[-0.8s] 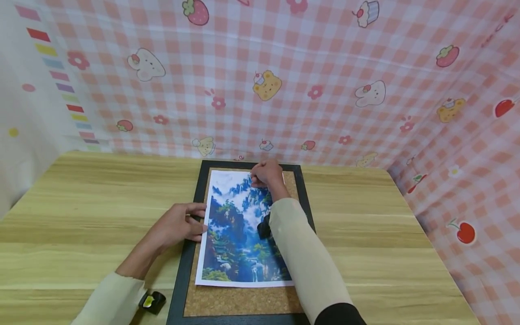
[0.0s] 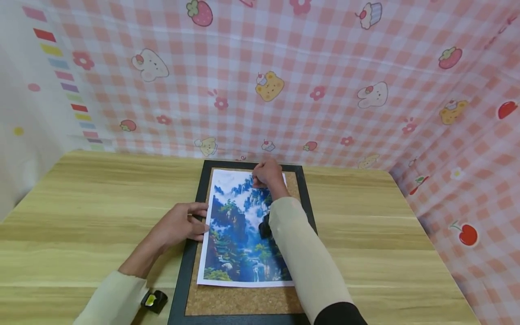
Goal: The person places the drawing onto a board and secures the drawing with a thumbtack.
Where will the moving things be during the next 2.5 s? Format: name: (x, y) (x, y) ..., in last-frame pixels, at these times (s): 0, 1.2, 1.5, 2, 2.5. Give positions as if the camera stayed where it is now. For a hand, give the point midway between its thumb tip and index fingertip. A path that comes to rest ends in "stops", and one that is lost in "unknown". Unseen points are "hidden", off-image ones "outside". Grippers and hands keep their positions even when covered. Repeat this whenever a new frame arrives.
left hand: (212, 214) (212, 213) (213, 212) (209, 205) (211, 198)

